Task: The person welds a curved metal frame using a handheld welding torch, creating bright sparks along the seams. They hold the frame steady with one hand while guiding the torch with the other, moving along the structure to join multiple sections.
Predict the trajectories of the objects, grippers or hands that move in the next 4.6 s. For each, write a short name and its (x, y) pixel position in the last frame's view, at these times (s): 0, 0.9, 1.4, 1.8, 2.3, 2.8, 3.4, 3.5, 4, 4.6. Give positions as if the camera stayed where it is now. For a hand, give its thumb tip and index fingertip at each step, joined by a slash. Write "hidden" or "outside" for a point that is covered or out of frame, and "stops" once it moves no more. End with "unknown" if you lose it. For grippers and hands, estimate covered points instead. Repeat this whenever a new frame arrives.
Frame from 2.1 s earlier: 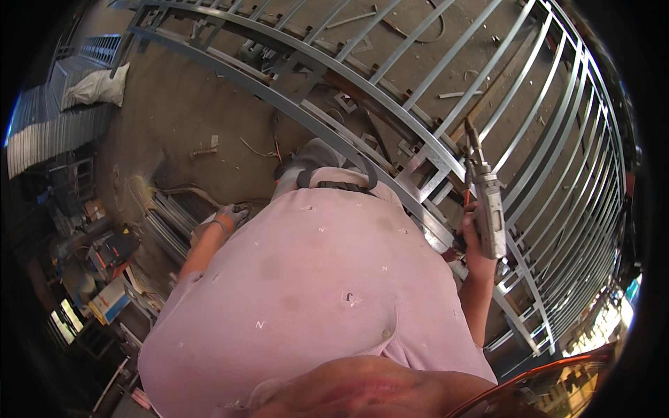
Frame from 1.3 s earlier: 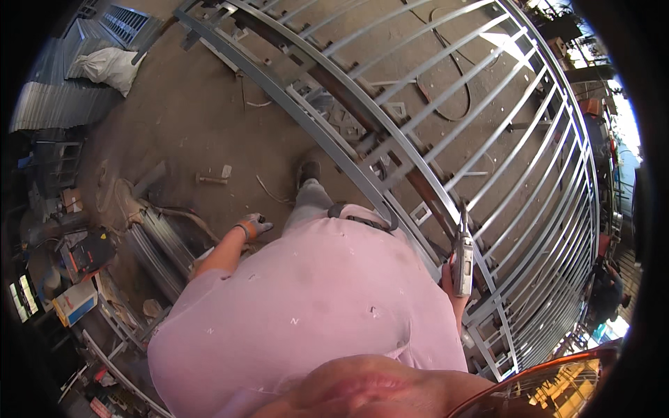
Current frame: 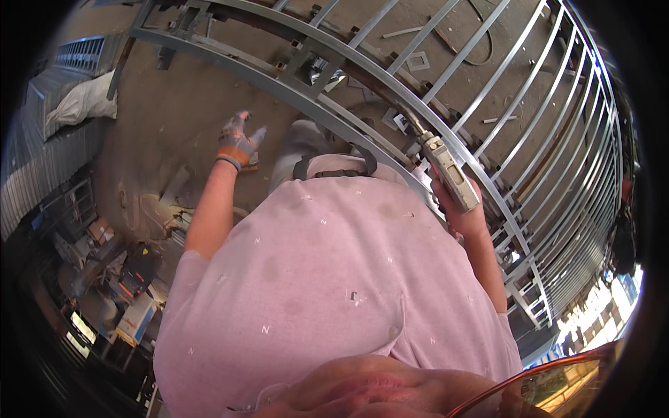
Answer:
silver handheld welding torch: (447, 169) (354, 85) (340, 82) (340, 84) (342, 88) (343, 90) (345, 92) (346, 93) (375, 115) (374, 114)
left hand: (263, 129)/(249, 111) (253, 42)/(237, 28) (250, 44)/(240, 34) (250, 46)/(242, 36) (251, 46)/(241, 38) (248, 45)/(240, 36) (246, 44)/(239, 37) stops
right hand: (432, 185)/(437, 180) (343, 99)/(348, 99) (332, 98)/(335, 98) (334, 100)/(338, 99) (339, 109)/(339, 101) (341, 113)/(341, 103) (344, 115)/(345, 107) (346, 116)/(347, 108) (377, 139)/(373, 123) (378, 139)/(375, 127)

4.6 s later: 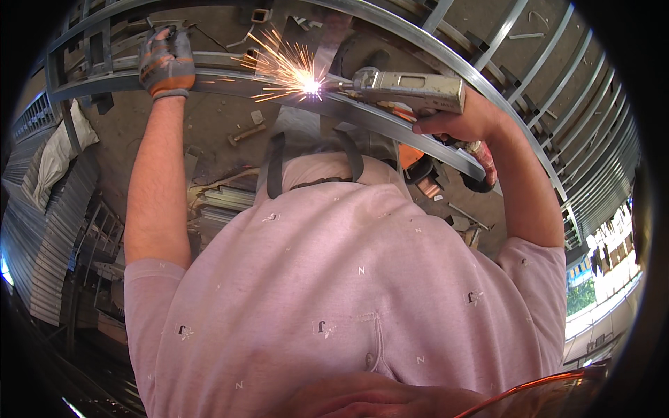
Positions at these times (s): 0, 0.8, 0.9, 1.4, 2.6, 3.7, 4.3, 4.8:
silver handheld welding torch: (408, 90) (408, 91) (409, 92) (412, 95) (385, 89) (389, 88) (378, 99) (330, 60)
left hand: (182, 31)/(171, 28) (179, 32)/(170, 26) (180, 31)/(171, 26) (178, 32)/(167, 29) (198, 8)/(177, 2) (202, 5)/(180, 2) (206, 4)/outside (208, 5)/outside
right hand: (420, 131)/(411, 107) (423, 131)/(412, 106) (424, 131)/(413, 106) (426, 136)/(416, 110) (394, 115)/(403, 100) (396, 116)/(407, 101) (382, 124)/(393, 103) (349, 92)/(353, 64)

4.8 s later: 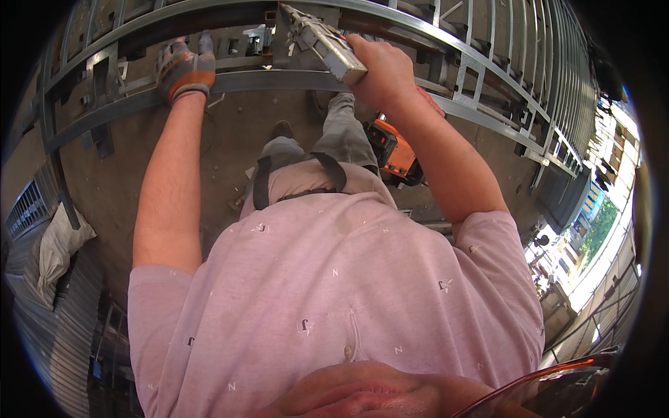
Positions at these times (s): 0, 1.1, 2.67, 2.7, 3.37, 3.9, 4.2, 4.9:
silver handheld welding torch: (329, 49) (331, 50) (504, 123) (507, 125) (485, 100) (478, 96) stops
left hand: (205, 34)/(180, 35) (207, 34)/(182, 33) (185, 50)/(163, 52) (189, 51)/(167, 51) (378, 75)/(374, 57) stops
right hand: (353, 71)/(348, 47) (355, 72)/(353, 49) (502, 146)/(501, 126) (507, 147)/(505, 126) (500, 122)/(488, 107) (496, 120)/(482, 105) stops

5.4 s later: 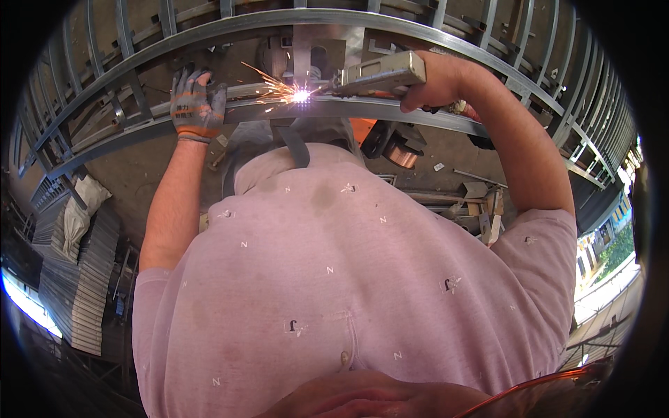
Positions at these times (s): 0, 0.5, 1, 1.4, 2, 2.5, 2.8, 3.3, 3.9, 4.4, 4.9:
silver handheld welding torch: (378, 75) (392, 76) (424, 88) (423, 88) (424, 87) (427, 88) (428, 89) (448, 100) (403, 93) (395, 87) (396, 87)
left hand: (220, 86)/(211, 71) (219, 85)/(210, 71) (219, 86)/(209, 72) (218, 86)/(209, 73) (214, 87)/(208, 72) (212, 89)/(206, 74) (212, 88)/(207, 75) (216, 84)/(207, 71) (221, 69)/(209, 55) (224, 63)/(210, 48) (225, 63)/(212, 48)
right hand: (408, 108)/(394, 85) (422, 114)/(407, 89) (449, 125)/(440, 96) (450, 123)/(436, 97) (451, 124)/(438, 93) (455, 126)/(443, 94) (456, 126)/(443, 95) (458, 126)/(454, 103) (415, 114)/(417, 95) (410, 108)/(415, 90) (412, 109)/(416, 93)

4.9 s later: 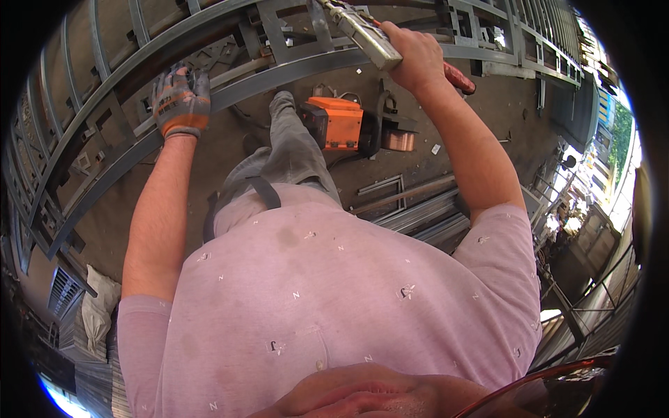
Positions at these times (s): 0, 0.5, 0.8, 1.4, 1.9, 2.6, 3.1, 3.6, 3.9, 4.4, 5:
silver handheld welding torch: (365, 36) (369, 35) (371, 35) (369, 35) (375, 36) (329, 37) (326, 36) (325, 34) (327, 34) (332, 34) (337, 34)
right hand: (388, 48)/(384, 33) (391, 48)/(389, 34) (393, 49)/(389, 33) (390, 53)/(385, 36) (394, 49)/(391, 34) (357, 47)/(349, 31) (353, 46)/(341, 25) (353, 44)/(346, 28) (355, 45)/(342, 24) (359, 44)/(349, 24) (364, 46)/(354, 26)

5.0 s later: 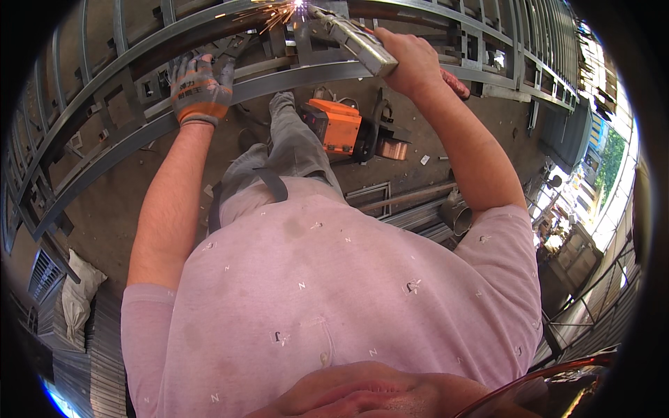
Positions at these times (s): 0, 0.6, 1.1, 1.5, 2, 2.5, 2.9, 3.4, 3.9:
silver handheld welding torch: (359, 44) (358, 48) (359, 51) (419, 69) (572, 265) (558, 318) (583, 219) (575, 146) (580, 152)
left hand: (225, 65)/(208, 55) (226, 68)/(209, 58) (222, 78)/(207, 68) (221, 78)/(208, 69) (231, 61)/(215, 54) (227, 64)/(213, 54) (201, 76)/(189, 68) (354, 72)/(356, 48) (361, 73)/(359, 48)
right hand: (381, 59)/(375, 38) (380, 61)/(379, 48) (379, 64)/(383, 48) (425, 84)/(423, 62) (561, 222)/(568, 216) (557, 286)/(560, 287) (577, 198)/(574, 192) (567, 137)/(562, 133) (576, 141)/(569, 136)

